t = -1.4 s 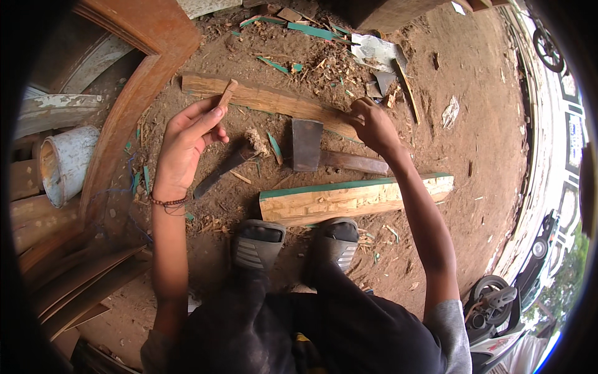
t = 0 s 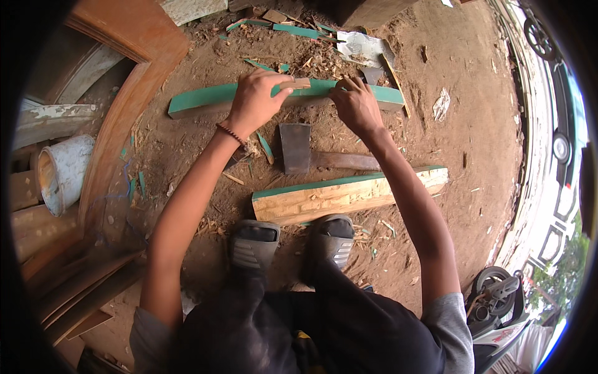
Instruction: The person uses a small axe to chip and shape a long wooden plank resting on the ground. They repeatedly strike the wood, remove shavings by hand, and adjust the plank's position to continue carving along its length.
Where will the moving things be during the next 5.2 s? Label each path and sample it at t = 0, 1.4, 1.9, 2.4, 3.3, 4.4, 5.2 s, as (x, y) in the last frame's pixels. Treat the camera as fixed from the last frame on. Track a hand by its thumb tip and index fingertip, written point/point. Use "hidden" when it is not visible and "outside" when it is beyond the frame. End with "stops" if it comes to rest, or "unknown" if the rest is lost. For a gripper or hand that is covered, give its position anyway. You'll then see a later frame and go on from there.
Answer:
small axe with wooden handle: (320, 157) (327, 171) (322, 87) (337, 89) (374, 131) (337, 106) (330, 108)
small wooden block: (296, 84) (271, 89) (263, 90) (270, 95) (306, 100) (276, 102) (276, 102)
left hand: (289, 91)/(290, 81) (301, 97)/(297, 91) (303, 96)/(296, 90) (305, 100)/(298, 94) (299, 101)/(297, 89) (287, 113)/(275, 88) (287, 115)/(277, 90)
right hand: (331, 100)/(330, 92) (338, 201)/(344, 195) (322, 107)/(332, 98) (339, 110)/(350, 110) (369, 150)/(372, 153) (337, 139)/(351, 136) (331, 142)/(346, 140)

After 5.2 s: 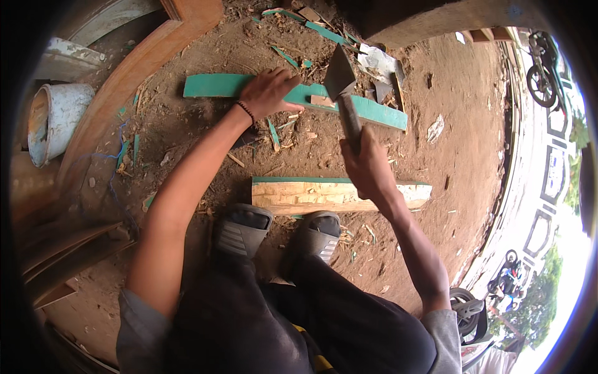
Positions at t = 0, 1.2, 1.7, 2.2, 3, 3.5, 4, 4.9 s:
small axe with wooden handle: (347, 110) (356, 119) (380, 90) (384, 68) (398, 100) (361, 121) (358, 112) (357, 109)
left hand: (296, 109)/(293, 83) (302, 107)/(294, 78) (294, 84)/(293, 49) unknown
right hand: (342, 140)/(354, 142) (350, 147)/(356, 155) (370, 130)/(376, 138) (367, 106)/(374, 113) (387, 122)/(386, 131) (351, 141)/(355, 146) (369, 121)/(350, 130) (369, 120)/(345, 127)

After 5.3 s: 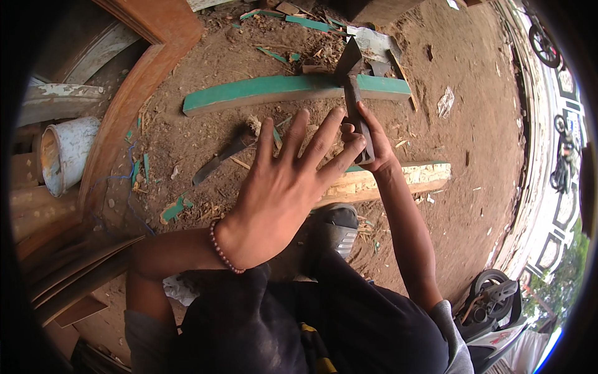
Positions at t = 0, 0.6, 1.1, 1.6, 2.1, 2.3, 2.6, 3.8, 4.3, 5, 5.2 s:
small axe with wooden handle: (352, 93) (352, 95) (352, 86) (358, 111) (341, 110) (320, 113) (374, 86) (404, 97) (462, 100) (393, 112) (393, 111)
left hand: (314, 197)/(359, 143) (323, 209)/(361, 175) (288, 114)/(284, 74) (261, 99)/(259, 87) (263, 95)/(261, 88) (261, 96)/(260, 87) (262, 96)/(261, 85) (262, 97)/(260, 88) (258, 99)/(258, 87) (243, 111)/(239, 96) (210, 155)/(201, 140)
right hand: (364, 102)/(339, 116) (363, 102)/(338, 117) (367, 92)/(348, 95) (345, 133)/(355, 130) (342, 134)/(351, 129) (329, 137)/(340, 132) (355, 117)/(361, 120) (391, 119)/(397, 125) (433, 98)/(426, 106) (380, 121)/(380, 127) (380, 123)/(377, 126)

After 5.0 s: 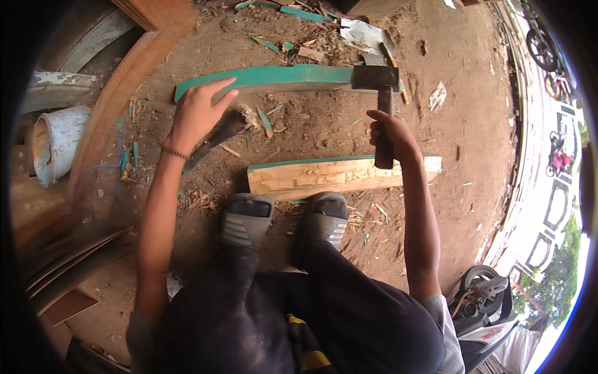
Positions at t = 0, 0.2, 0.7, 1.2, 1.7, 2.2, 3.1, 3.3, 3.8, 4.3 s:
small axe with wooden handle: (384, 103) (385, 103) (407, 119) (381, 276) (367, 260) (370, 254) (448, 200) (501, 126) (401, 128) (358, 144)
chisel with frayed wooden handle: (220, 137) (220, 137) (234, 122) (256, 122) (391, 160) (391, 174) (335, 138) (329, 132) (322, 127) (316, 129)
left hand: (234, 99)/(230, 84) (199, 143)/(192, 128) (246, 137)/(234, 112) (243, 126)/(233, 119) (364, 121)/(356, 118) (378, 148)/(366, 140) (348, 104)/(330, 125) (346, 100)/(331, 117) (340, 103)/(324, 113) (331, 96)/(315, 107)
right hand: (371, 112)/(371, 118) (371, 114)/(368, 117) (394, 139)/(396, 140) (369, 287)/(371, 288) (357, 272)/(358, 272) (361, 267)/(364, 270) (436, 225)/(440, 217) (468, 105)/(467, 107) (393, 142)/(400, 147) (359, 144)/(352, 148)

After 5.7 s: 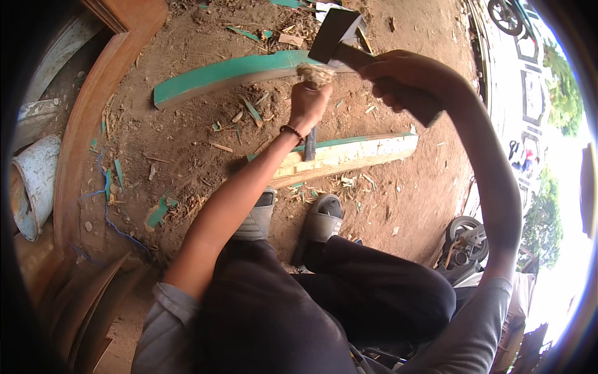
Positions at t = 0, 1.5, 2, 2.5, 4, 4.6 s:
small axe with wooden handle: (364, 62) (423, 74) (451, 62) (433, 62) (408, 60) (426, 70)
chisel with frayed wooden handle: (312, 110) (312, 115) (311, 112) (310, 112) (292, 114) (305, 113)
left hand: (327, 89)/(324, 101) (326, 95)/(317, 101) (326, 92)/(316, 97) (323, 93)/(314, 98) (310, 85)/(302, 91) (320, 94)/(309, 95)
right hand: (368, 74)/(372, 80) (395, 24)/(391, 27) (406, 12)/(407, 28) (390, 27)/(389, 39) (381, 38)/(401, 59) (385, 32)/(387, 45)

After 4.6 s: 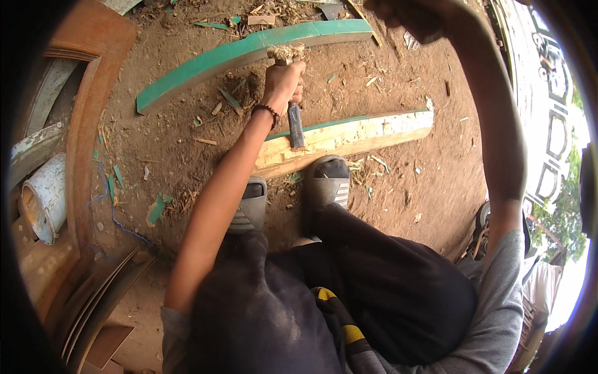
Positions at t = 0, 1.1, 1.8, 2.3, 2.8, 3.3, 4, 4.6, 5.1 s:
small axe with wooden handle: (416, 21) (378, 42) (371, 55) (365, 56) (371, 57) (377, 50) (480, 36) (438, 36) (320, 56)
chisel with frayed wooden handle: (291, 93) (299, 106) (274, 99) (278, 102) (280, 98) (280, 99) (277, 99) stops
left hand: (305, 70)/(291, 74) (320, 85)/(316, 98) (287, 69)/(275, 91) (291, 72)/(279, 97) (293, 69)/(283, 90) (292, 70)/(282, 93) (290, 70)/(279, 85) (292, 71)/(281, 83) (286, 70)/(277, 77)
right hand: outside (379, 49)/(377, 63) (373, 59)/(375, 75) (367, 61)/(371, 78) (371, 57)/(374, 73) (373, 36)/(374, 59) outside outside (320, 64)/(330, 74)

